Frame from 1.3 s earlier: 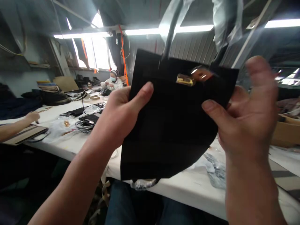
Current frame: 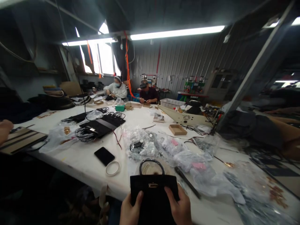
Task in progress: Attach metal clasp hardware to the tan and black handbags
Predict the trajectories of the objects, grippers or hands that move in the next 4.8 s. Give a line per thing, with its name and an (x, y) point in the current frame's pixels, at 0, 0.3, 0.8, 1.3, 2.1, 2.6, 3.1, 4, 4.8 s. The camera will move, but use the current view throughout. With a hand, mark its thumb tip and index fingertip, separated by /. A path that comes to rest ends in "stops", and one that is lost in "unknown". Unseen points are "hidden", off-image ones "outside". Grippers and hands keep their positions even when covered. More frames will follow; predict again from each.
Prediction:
black handbag panel with handles and gold clasp: (154, 201) (158, 192) (160, 196) (162, 188) (157, 196) (156, 181) (155, 180) (160, 196) (158, 180)
left hand: (142, 189)/(142, 189) (147, 184)/(144, 180) (147, 173)/(140, 161) outside (144, 175)/(141, 166) (144, 172)/(145, 168) (146, 175)/(143, 173) (149, 175)/(145, 169) (145, 169)/(143, 174)
right hand: (166, 186)/(166, 181) (171, 180)/(175, 169) (170, 176)/(171, 169) (183, 177)/(187, 175) (170, 176)/(172, 178) (169, 173)/(168, 166) (169, 175)/(166, 171) (172, 165)/(169, 172) (173, 166)/(169, 171)

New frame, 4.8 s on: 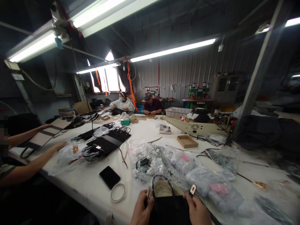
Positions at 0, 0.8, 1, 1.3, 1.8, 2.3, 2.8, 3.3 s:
black handbag panel with handles and gold clasp: (170, 211) outside outside outside outside outside outside (163, 210)
left hand: (153, 196)/(152, 202) (152, 196)/(148, 204) (150, 195)/(148, 204) (155, 197)/(149, 199) (153, 195)/(149, 198) (151, 190)/(147, 185) (151, 193)/(148, 193) (150, 192)/(153, 194)
right hand: (186, 192)/(183, 198) (178, 205)/(172, 191) (178, 205)/(173, 190) (179, 206)/(171, 189) (174, 202)/(167, 191) (175, 198)/(170, 188) (173, 200)/(169, 189) (174, 197)/(169, 189)

